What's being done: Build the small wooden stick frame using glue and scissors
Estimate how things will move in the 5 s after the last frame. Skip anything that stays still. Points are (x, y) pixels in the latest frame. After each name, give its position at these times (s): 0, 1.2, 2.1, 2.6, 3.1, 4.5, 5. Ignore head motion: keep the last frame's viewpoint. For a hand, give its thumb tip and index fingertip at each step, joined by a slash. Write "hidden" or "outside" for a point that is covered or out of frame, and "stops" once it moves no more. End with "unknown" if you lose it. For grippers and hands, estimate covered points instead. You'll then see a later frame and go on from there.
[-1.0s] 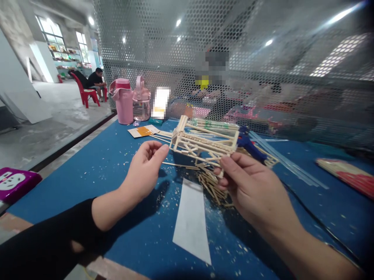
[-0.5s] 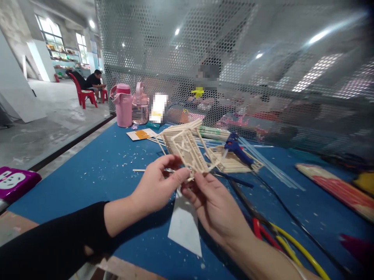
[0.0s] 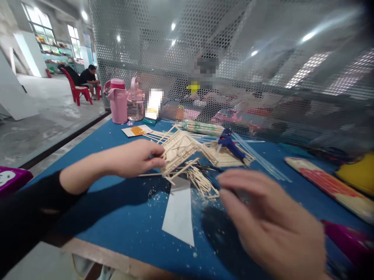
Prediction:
small wooden stick frame: (180, 153) (177, 165) (176, 164) (174, 164) (176, 164) (181, 167) (181, 167)
left hand: (166, 163)/(156, 169) (163, 151)/(165, 137) (162, 151)/(166, 137) (161, 151)/(166, 138) (159, 151)/(168, 142) (168, 160)/(175, 149) (168, 160)/(174, 148)
right hand: (213, 191)/(212, 183) (189, 161)/(190, 140) (190, 157)/(187, 137) (188, 159)/(191, 142) (216, 146)/(219, 145) (197, 167)/(186, 166) (201, 168)/(194, 170)

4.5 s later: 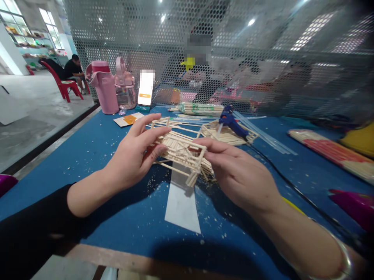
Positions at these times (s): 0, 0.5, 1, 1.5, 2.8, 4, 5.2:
right hand: (198, 149)/(186, 149) (203, 150)/(194, 153) (196, 152)/(210, 132) (194, 149)/(210, 128) (189, 144)/(187, 148) (194, 154)/(190, 149) (189, 155)/(186, 151)

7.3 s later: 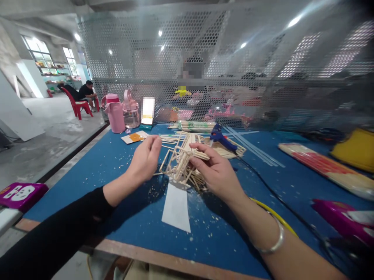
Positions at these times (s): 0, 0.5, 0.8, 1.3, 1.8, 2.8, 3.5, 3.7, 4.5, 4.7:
small wooden stick frame: (186, 158) (180, 162) (180, 161) (181, 161) (181, 161) (181, 161) (180, 162) (180, 162) (172, 154) (173, 155)
left hand: (161, 141)/(163, 142) (165, 163)/(172, 159) (166, 161)/(171, 160) (165, 160)/(169, 155) (172, 170)/(170, 149) (167, 158)/(169, 155) (172, 162)/(172, 163) (171, 163)/(173, 162) (163, 156)/(170, 153) (165, 156)/(171, 152)
right hand: (188, 157)/(187, 147) (182, 167)/(181, 156) (181, 168)/(182, 156) (181, 168)/(182, 156) (180, 166)/(182, 157) (181, 165)/(181, 158) (181, 166)/(181, 158) (181, 165)/(181, 158) (180, 166)/(179, 157) (182, 165)/(181, 153)

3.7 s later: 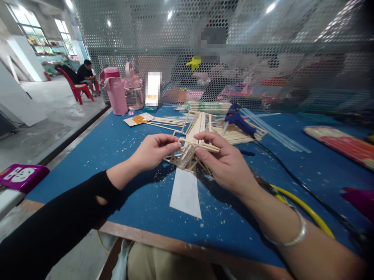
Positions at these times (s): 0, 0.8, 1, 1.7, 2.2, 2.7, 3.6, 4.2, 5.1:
small wooden stick frame: (192, 144) (182, 136) (183, 137) (182, 137) (186, 141) (188, 141) (186, 139) (178, 130) (180, 135)
left hand: (181, 145)/(183, 145) (172, 137)/(180, 134) (174, 137)/(182, 133) (170, 131)/(171, 129) (174, 135)/(176, 138) (176, 137)/(178, 137) (175, 136)/(177, 137) (165, 126)/(165, 126) (169, 128)/(172, 133)
right hand: (194, 148)/(193, 140) (192, 149)/(191, 138) (195, 147)/(194, 133) (191, 149)/(191, 146) (208, 144)/(209, 137) (203, 147)/(214, 133) (200, 144)/(218, 131) (207, 135)/(209, 142) (199, 140)/(196, 137)

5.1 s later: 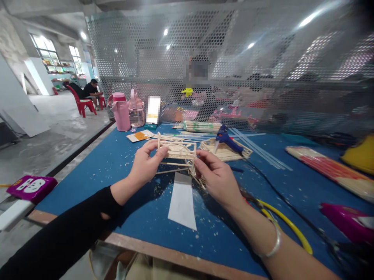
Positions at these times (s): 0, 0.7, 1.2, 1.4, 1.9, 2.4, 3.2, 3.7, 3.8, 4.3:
small wooden stick frame: (176, 153) (179, 159) (183, 167) (183, 167) (183, 167) (183, 166) (175, 155) (178, 159) (178, 161) (178, 163)
left hand: (167, 147)/(170, 151) (170, 148)/(171, 155) (171, 153)/(173, 159) (171, 153)/(173, 159) (171, 152)/(173, 160) (169, 150)/(172, 157) (161, 143)/(155, 132) (177, 158)/(176, 161) (177, 158)/(177, 162) (178, 159)/(179, 163)
right hand: (192, 158)/(190, 154) (194, 164)/(192, 159) (195, 169)/(197, 173) (194, 169)/(196, 171) (194, 167)/(196, 170) (195, 171)/(196, 163) (189, 151)/(191, 157) (184, 157)/(186, 157) (184, 158)/(184, 155) (178, 160)/(178, 157)

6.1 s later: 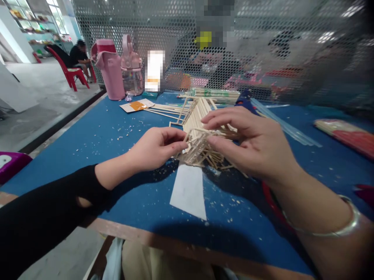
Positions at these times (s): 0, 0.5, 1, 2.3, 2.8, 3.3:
small wooden stick frame: (198, 134) (196, 131) (196, 129) (181, 114) (184, 117) (182, 115)
left hand: (188, 145)/(194, 145) (189, 144)/(197, 146) (178, 130)/(186, 124) (186, 124)/(181, 113) (189, 128)/(185, 115) (187, 125)/(181, 112)
right hand: (207, 137)/(205, 135) (202, 140)/(201, 139) (206, 132)/(208, 128) (196, 130)/(197, 129) (197, 131)/(201, 137) unknown

